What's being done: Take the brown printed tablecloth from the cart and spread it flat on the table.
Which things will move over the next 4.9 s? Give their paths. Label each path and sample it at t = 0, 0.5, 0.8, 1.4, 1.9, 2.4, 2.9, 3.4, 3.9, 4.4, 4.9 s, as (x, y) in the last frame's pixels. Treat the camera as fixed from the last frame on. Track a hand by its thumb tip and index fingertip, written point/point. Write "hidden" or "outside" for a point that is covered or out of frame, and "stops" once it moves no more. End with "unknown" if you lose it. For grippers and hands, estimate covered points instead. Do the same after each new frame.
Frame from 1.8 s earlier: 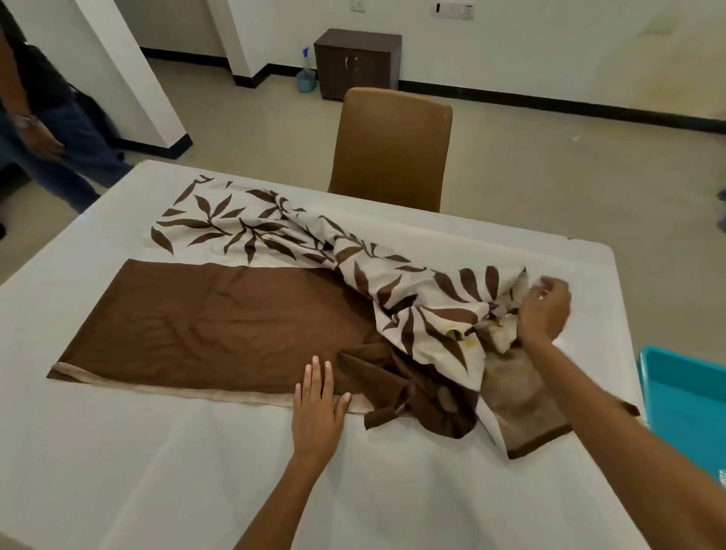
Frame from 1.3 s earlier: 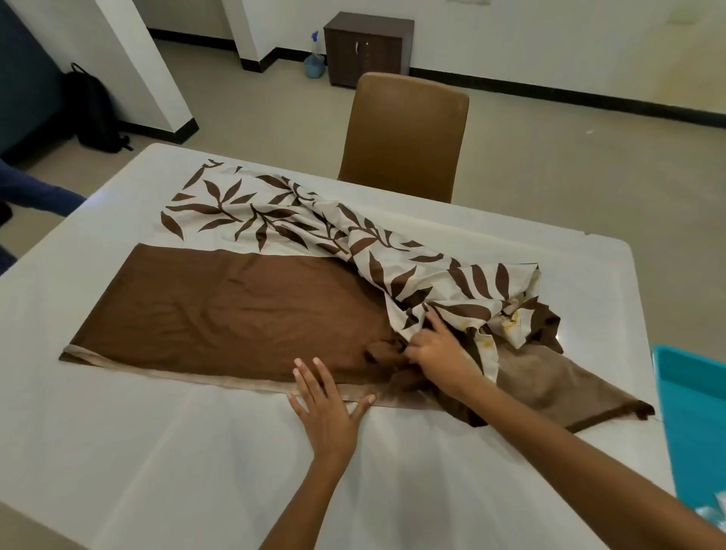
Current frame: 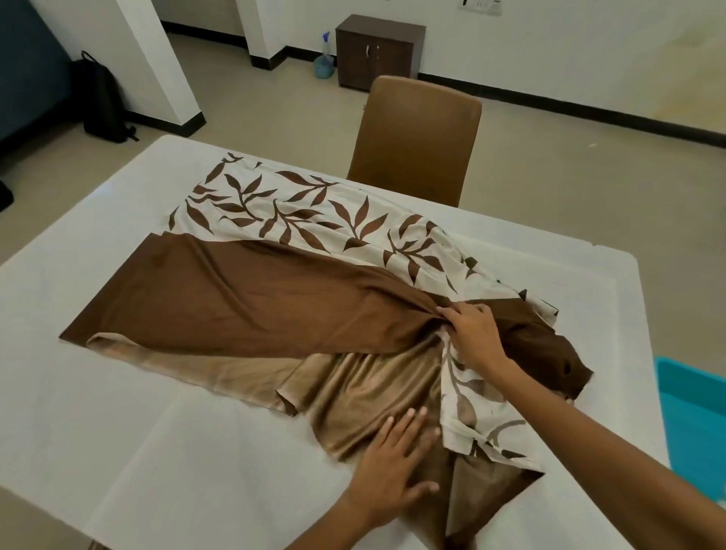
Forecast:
brown and white leaf-print tablecloth: (338, 308) (338, 309) (336, 310) (340, 317) (386, 302) (388, 319) (398, 331) (385, 364) (389, 406) (400, 469) (420, 504)
left hand: (435, 477)/(431, 426) (421, 414)/(409, 361) (417, 398)/(432, 398) (459, 414)/(463, 371) (437, 410)/(484, 374) (558, 539)/(603, 514) (379, 405)/(353, 381) (286, 440)/(262, 423) outside outside/(254, 521) outside
right hand: (444, 323)/(440, 304) (457, 365)/(433, 349) (519, 336)/(522, 327) (535, 285)/(535, 295) (584, 263)/(577, 240) (539, 440)/(527, 449) (516, 484)/(539, 453) (697, 511)/(674, 489) (711, 536)/(683, 513) outside outside

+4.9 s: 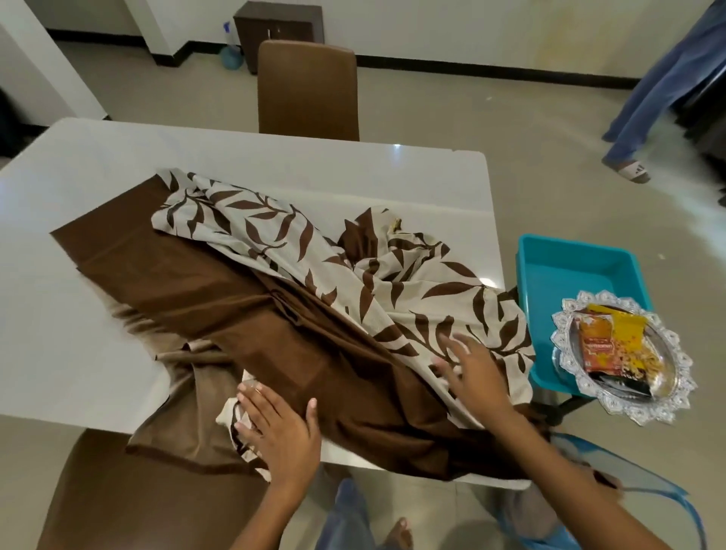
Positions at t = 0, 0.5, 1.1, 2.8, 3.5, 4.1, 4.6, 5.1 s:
brown and white leaf-print tablecloth: (304, 315) (285, 298) (228, 235) (225, 231) (223, 275) (245, 268) (245, 255) (259, 223)
left hand: (311, 391)/(274, 400) (233, 338)/(213, 319) (58, 252)/(36, 237) (161, 252)/(181, 226) (182, 363)/(139, 373) (292, 264)/(265, 255) (244, 273)/(209, 276) (246, 221)/(213, 209)
right hand: (435, 356)/(439, 334) (330, 315)/(352, 285) (326, 254)/(345, 232) (283, 366)/(274, 360) (385, 281)/(397, 257) (356, 243)/(361, 232) (325, 205)/(342, 192) (321, 192)/(323, 180)

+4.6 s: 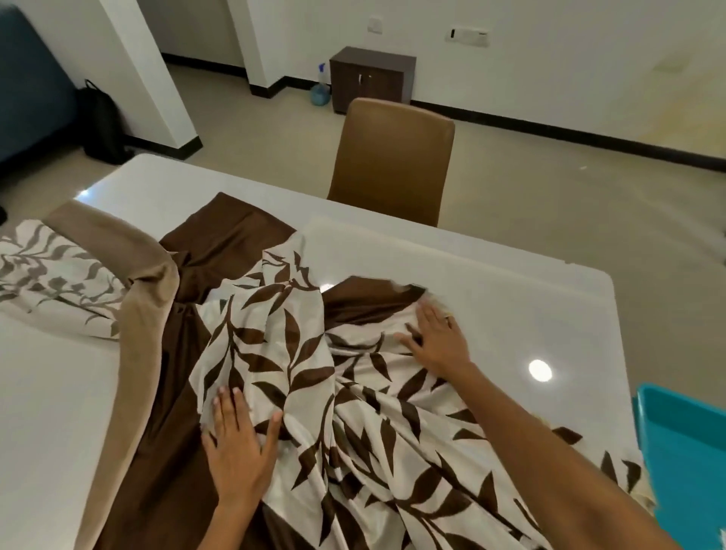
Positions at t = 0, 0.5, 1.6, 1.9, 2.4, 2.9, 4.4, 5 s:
brown and white leaf-print tablecloth: (284, 380) (316, 358) (314, 339) (331, 334) (339, 334) (318, 363) (325, 375) (352, 326)
left hand: (276, 412)/(235, 394) (294, 340)/(258, 313) (204, 253)/(169, 260) (278, 250)/(260, 237) (282, 257)/(269, 234) (345, 507)/(330, 455) outside outside
right hand: (399, 331)/(420, 303) (395, 305)/(399, 284) (386, 243)/(404, 229) (367, 264)/(383, 247) (378, 288)/(387, 266) (457, 472)/(480, 438) outside outside

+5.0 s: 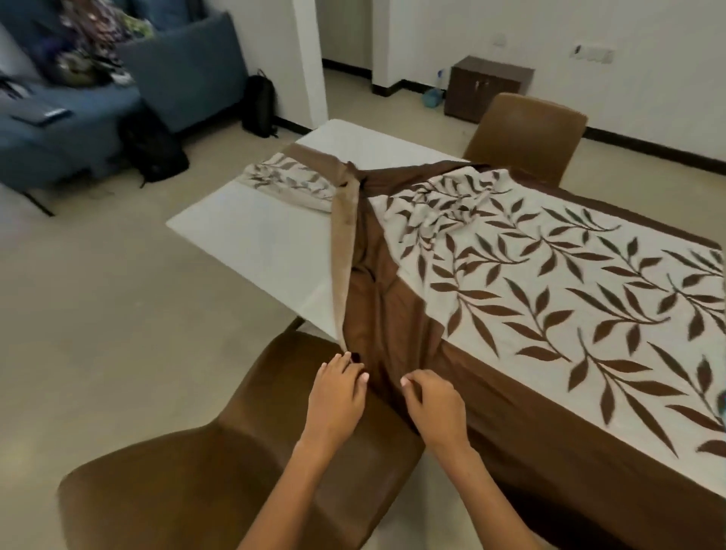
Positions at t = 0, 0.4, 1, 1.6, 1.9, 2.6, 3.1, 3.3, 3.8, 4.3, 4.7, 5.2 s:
brown and white leaf-print tablecloth: (482, 272) (482, 272) (482, 272) (482, 272) (482, 272) (334, 138) (345, 135) (349, 148) (343, 157) (328, 166) (324, 169) (321, 163)
left hand: (361, 369)/(363, 358) (177, 396)/(192, 381) (84, 312)/(122, 319) (145, 197)/(171, 209) (184, 164)/(197, 184) (277, 135)/(291, 135) (300, 131)/(319, 138) (288, 135)/(313, 156) (269, 158)/(296, 184) (299, 147)/(317, 160) (264, 173)/(289, 180) (295, 143)/(316, 147)
right hand: (405, 380)/(402, 381) (230, 393)/(235, 390) (160, 319)/(166, 320) (196, 209)/(202, 214) (227, 188)/(228, 192) (299, 150)/(311, 148) (284, 158)/(285, 157) (251, 181)/(254, 174) (261, 188)/(263, 195) (194, 226)/(196, 232) (242, 187)/(236, 214) (214, 201)/(209, 231)

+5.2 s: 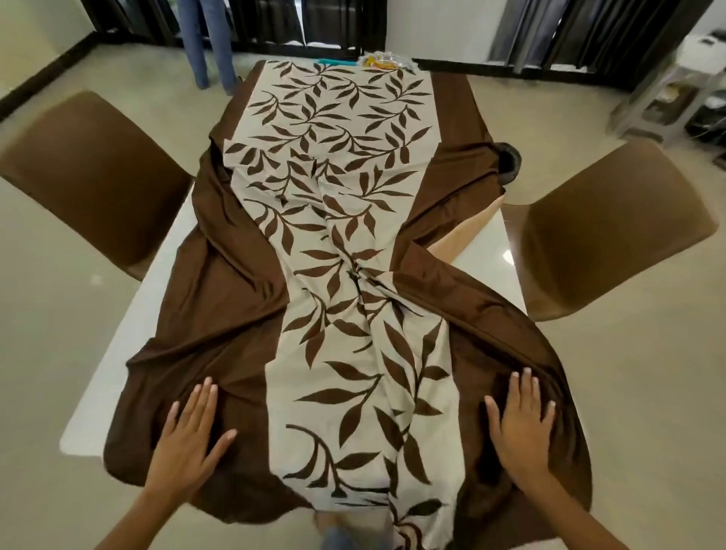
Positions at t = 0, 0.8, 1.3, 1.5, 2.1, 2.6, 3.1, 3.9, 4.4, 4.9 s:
brown and white leaf-print tablecloth: (340, 261) (334, 264) (332, 264) (336, 264) (332, 261) (336, 253) (331, 232) (324, 217) (329, 211) (335, 208)
left hand: (233, 421)/(212, 390) (203, 393)/(192, 373) (193, 344)/(174, 333) (192, 335)/(176, 328) (290, 378)/(270, 347) (292, 371)/(269, 344) (209, 244)/(176, 242) (380, 268)/(365, 252) (390, 262)/(374, 248) (394, 244)/(379, 226)
right hand: (487, 390)/(508, 382) (403, 387)/(417, 361) (401, 344)/(417, 324) (383, 353)/(404, 330) (348, 342)/(367, 314) (338, 253)/(358, 239) (347, 249)/(369, 247) (439, 221)/(460, 218) (461, 216)/(487, 213) (435, 212)/(455, 200)

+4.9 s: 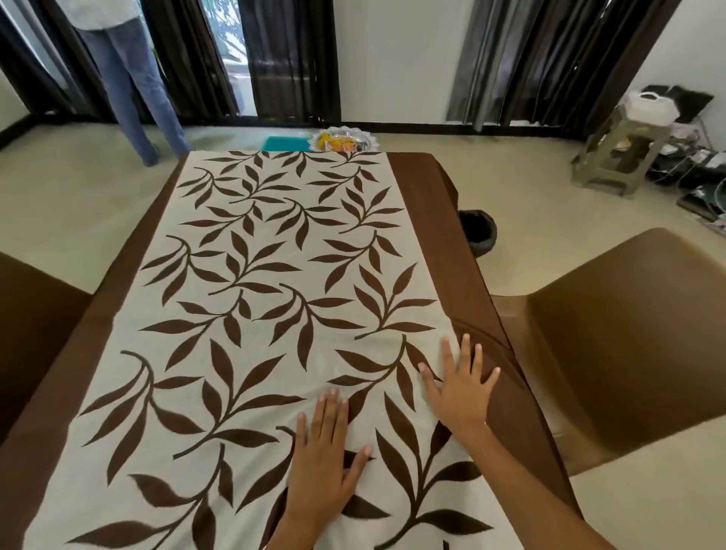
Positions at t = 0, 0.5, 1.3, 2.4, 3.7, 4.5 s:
brown and white leaf-print tablecloth: (289, 329) (272, 383) (220, 484) outside outside outside
left hand: (367, 442)/(342, 400) outside outside outside outside outside
right hand: (422, 365)/(447, 339) outside/(469, 532) outside outside outside outside

